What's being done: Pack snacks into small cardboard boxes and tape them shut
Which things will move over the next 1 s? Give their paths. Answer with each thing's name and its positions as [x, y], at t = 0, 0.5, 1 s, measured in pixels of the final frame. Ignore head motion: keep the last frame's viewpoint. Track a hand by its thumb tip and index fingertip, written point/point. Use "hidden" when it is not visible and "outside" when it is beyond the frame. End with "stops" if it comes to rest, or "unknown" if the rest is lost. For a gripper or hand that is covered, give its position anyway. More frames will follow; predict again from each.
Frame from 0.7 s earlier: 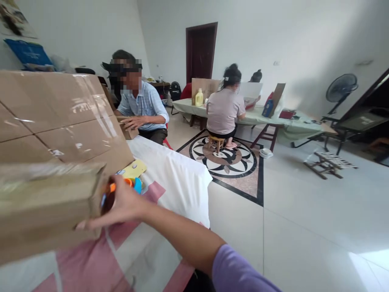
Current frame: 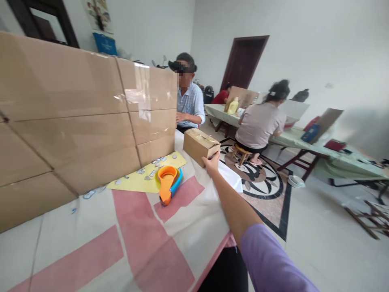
sealed cardboard box with small label: [201, 146] [184, 134] [180, 133]
right hand: [202, 158]/[218, 150] [181, 153]/[192, 143] [184, 147]/[187, 145]

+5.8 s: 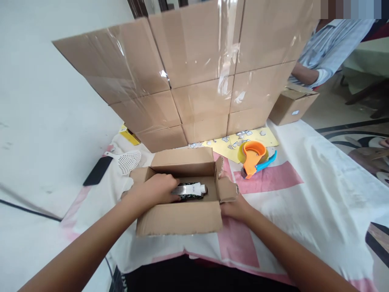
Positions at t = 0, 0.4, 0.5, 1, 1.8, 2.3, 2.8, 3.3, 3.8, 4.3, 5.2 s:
small cardboard box with tape-covered flaps: [181, 199] [178, 193] [176, 191] [184, 191] [182, 190] [182, 200] [188, 192] [190, 196] [190, 187] stops
orange and blue tape dispenser: [256, 158] [256, 158] [256, 158] [256, 158] [256, 158] [256, 158] [256, 158] [256, 158] [256, 158] [256, 160] [280, 155]
left hand: [177, 193]/[175, 190] [111, 205]/[113, 198] [136, 211]/[131, 194] [153, 204]/[152, 191] [147, 193]/[144, 183] [142, 202]/[149, 182] [149, 195]/[154, 183] [162, 195]/[151, 176] [195, 196]/[186, 175] [196, 198]/[188, 180] [193, 199]/[188, 181]

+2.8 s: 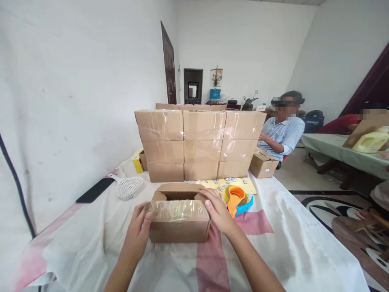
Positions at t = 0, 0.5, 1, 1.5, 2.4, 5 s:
orange and blue tape dispenser: [238, 200] [238, 200] [238, 200] [237, 201] [244, 191] [246, 198]
left hand: [149, 211]/[153, 204] [160, 213]/[156, 195] [184, 221]/[180, 201] [185, 222]/[181, 205] [183, 223]/[181, 206] [112, 207]/[113, 205]
right hand: [203, 200]/[198, 191] [204, 202]/[205, 181] [248, 184]/[248, 185] [227, 199]/[228, 195] [244, 180]/[244, 178] [250, 184]/[247, 185]

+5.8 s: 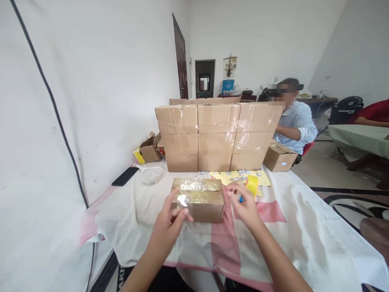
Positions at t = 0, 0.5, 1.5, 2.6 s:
strip of clear tape: [182, 201] [203, 225] [206, 231] [174, 193]
left hand: [186, 207]/[177, 189] [200, 231]/[201, 210] [197, 228]/[192, 209] [165, 209]/[159, 197]
right hand: [228, 192]/[226, 192] [205, 231]/[201, 212] [210, 222]/[203, 220] [177, 178]/[177, 173]

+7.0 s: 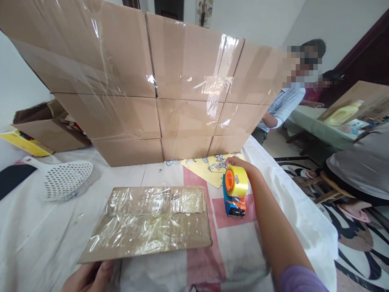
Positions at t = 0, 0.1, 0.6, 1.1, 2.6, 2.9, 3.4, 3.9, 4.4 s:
small cardboard box with tape-covered flaps: hidden hidden hidden [153, 220] [149, 212] [148, 212] [144, 210] stops
small blue and white sticker: hidden hidden hidden hidden [212, 205] [205, 207] [207, 221] stops
right hand: [230, 169]/[226, 167] [230, 169]/[227, 168] [226, 168]/[223, 166] [226, 168]/[223, 165] [214, 207]/[210, 196] [201, 205]/[207, 204] [207, 218]/[209, 216] [201, 219]/[203, 217] [204, 219]/[205, 219]

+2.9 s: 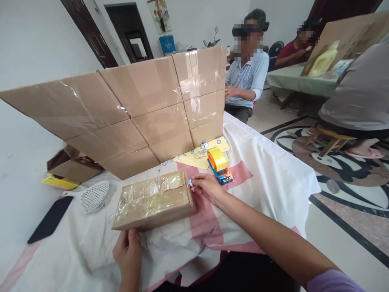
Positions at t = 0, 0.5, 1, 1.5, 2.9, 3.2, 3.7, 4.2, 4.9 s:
small blue and white sticker: [191, 182] [193, 191] [191, 192] [191, 190] [189, 188] stops
small blue and white sticker: hidden hidden [213, 184] [213, 184] [213, 184] [213, 184] [213, 184] [213, 184] [199, 185]
right hand: [188, 182]/[193, 180] [192, 189]/[194, 187] [190, 191]/[191, 190] [191, 190]/[191, 190] [190, 192]/[185, 187] [190, 192]/[183, 189] [190, 188]/[186, 186] unknown

